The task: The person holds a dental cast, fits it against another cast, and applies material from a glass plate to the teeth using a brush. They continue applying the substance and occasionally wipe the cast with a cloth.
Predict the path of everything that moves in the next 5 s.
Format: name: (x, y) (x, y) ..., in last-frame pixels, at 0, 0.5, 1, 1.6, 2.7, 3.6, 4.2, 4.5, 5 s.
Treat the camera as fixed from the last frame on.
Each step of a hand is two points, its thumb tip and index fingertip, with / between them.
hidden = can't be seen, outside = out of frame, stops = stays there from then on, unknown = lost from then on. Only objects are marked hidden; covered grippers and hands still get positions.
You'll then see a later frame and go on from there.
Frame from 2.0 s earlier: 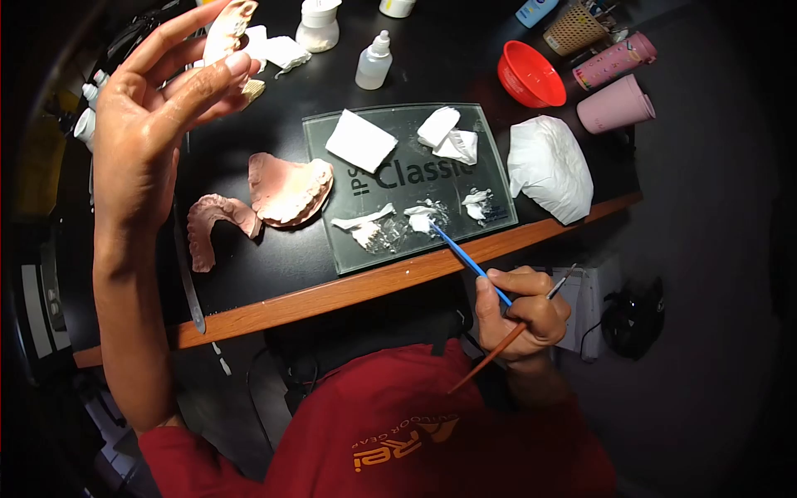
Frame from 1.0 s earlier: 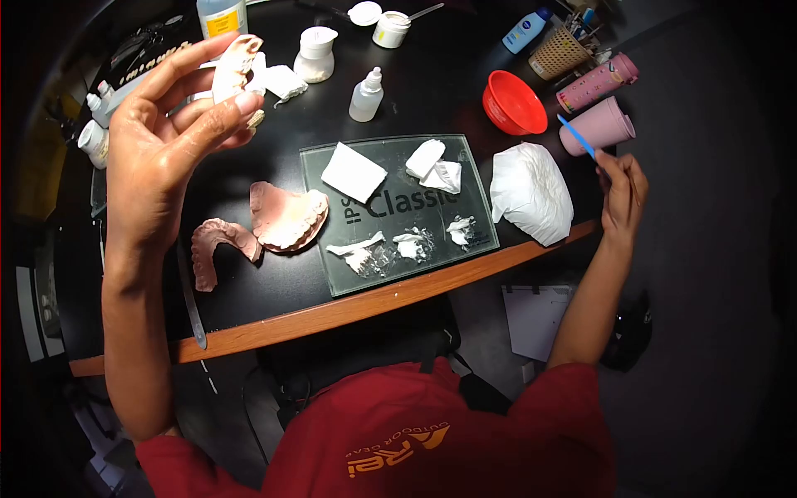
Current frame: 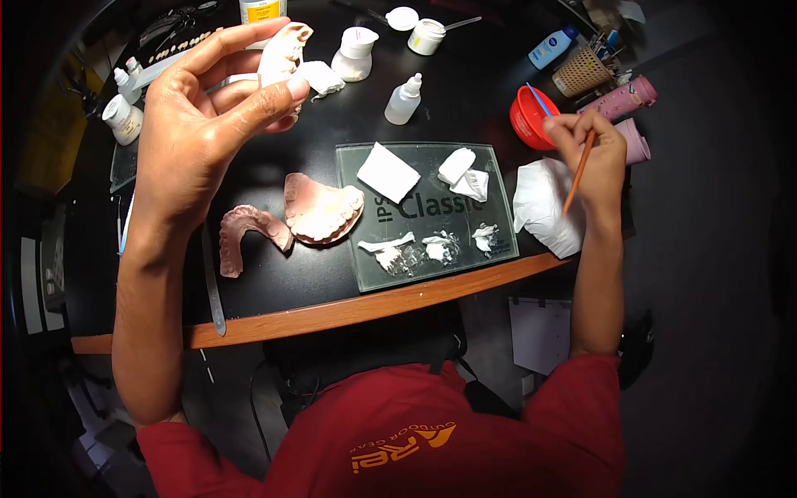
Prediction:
pale dental cast with white tooth: (283, 57) (290, 58) (296, 66) (291, 65) (299, 72) (328, 96) (331, 109) (330, 113) (312, 91)
orange-handled brush: (579, 171) (419, 209) (541, 215) (511, 210) (470, 312) (512, 294) (493, 203) (491, 201) (487, 306)
small folded white tissue: (456, 164) (456, 164) (456, 164) (467, 150) (438, 255) (469, 223) (448, 154) (445, 156) (444, 251)
left hand: (295, 87)/(289, 31) (303, 94)/(296, 33) (304, 100)/(296, 36) (299, 98)/(290, 40) (306, 107)/(305, 45) (309, 119)/(329, 64) (324, 125)/(338, 81) (325, 128)/(338, 86) (299, 104)/(312, 63)
right hand: (550, 121)/(576, 144) (394, 178)/(408, 165) (489, 160)/(528, 172) (480, 151)/(503, 161) (454, 274)/(472, 291) (490, 241)/(506, 261) (467, 155)/(493, 164) (464, 153)/(489, 163) (467, 256)/(487, 277)

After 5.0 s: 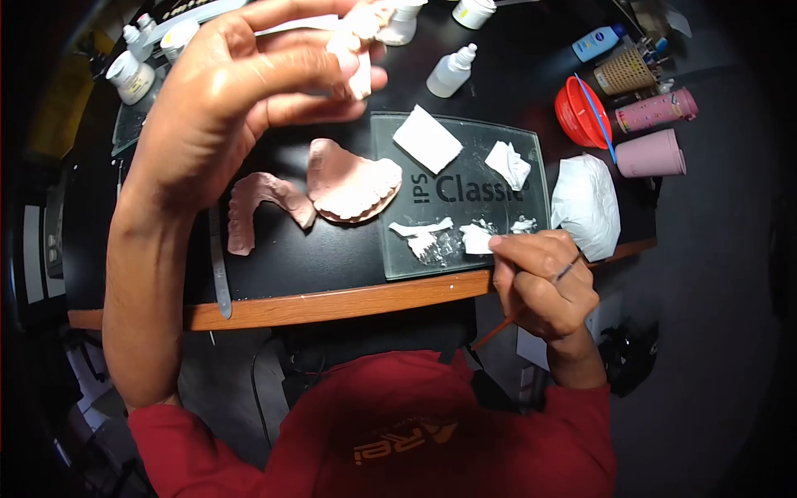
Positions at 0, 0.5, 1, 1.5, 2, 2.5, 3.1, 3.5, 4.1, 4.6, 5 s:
pale dental cast with white tooth: (357, 44) outside outside outside outside (297, 38) (378, 64) (379, 68) (386, 68) (370, 58) (375, 59)
orange-handled brush: (523, 309) (541, 227) (450, 241) (405, 252) (392, 187) (610, 303) (545, 300) (551, 302) (663, 240) (627, 110) (640, 107)
small folded white tissue: (479, 242) (488, 164) hidden hidden hidden (492, 167) stops
pink dental cast with solid base: (352, 183) (352, 183) (352, 183) (345, 180) (337, 138) (341, 145) stops
left hand: (343, 54)/(357, 13) outside outside outside outside (273, 3)/outside (393, 94)/(365, 24) (391, 106)/(365, 31) (398, 107)/(378, 34) (370, 96)/(372, 21) (370, 101)/(377, 24)
right hand: (508, 252)/(527, 279) (503, 163)/(540, 185) (402, 205)/(448, 215) (369, 236)/(366, 220) (362, 173)/(354, 165) (637, 276)/(513, 184) (514, 281)/(522, 274) (511, 276)/(523, 270) (629, 180)/(638, 181) (602, 110)/(602, 112) (608, 95)/(608, 106)

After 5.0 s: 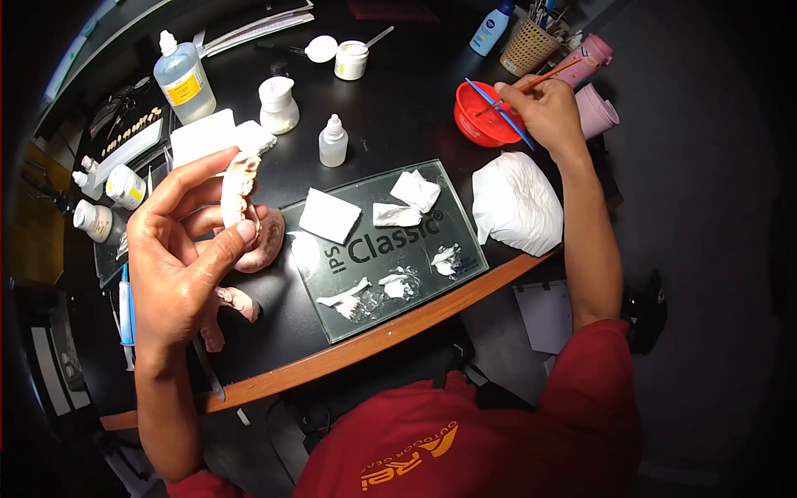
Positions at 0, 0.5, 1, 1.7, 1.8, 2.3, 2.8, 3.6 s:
pale dental cast with white tooth: (239, 189) (239, 189) (237, 190) (238, 190) (238, 187) (248, 197) (256, 195) (265, 205)
orange-handled brush: (538, 81) (519, 86) (590, 191) (600, 216) (594, 213) (468, 316) (475, 325) (475, 319)
left hand: (245, 226)/(234, 155) (247, 225)/(233, 156) (240, 225)/(227, 152) (248, 226)/(227, 150) (247, 225)/(234, 149) (259, 227)/(238, 157) (268, 231)/(242, 159) (274, 245)/(266, 170)
right hand: (500, 86)/(506, 95) (483, 100)/(499, 112) (561, 181)/(560, 171) (591, 184)/(579, 207) (580, 184)/(573, 202) (444, 310)/(444, 295) (444, 311)/(447, 305) (443, 309)/(443, 299)

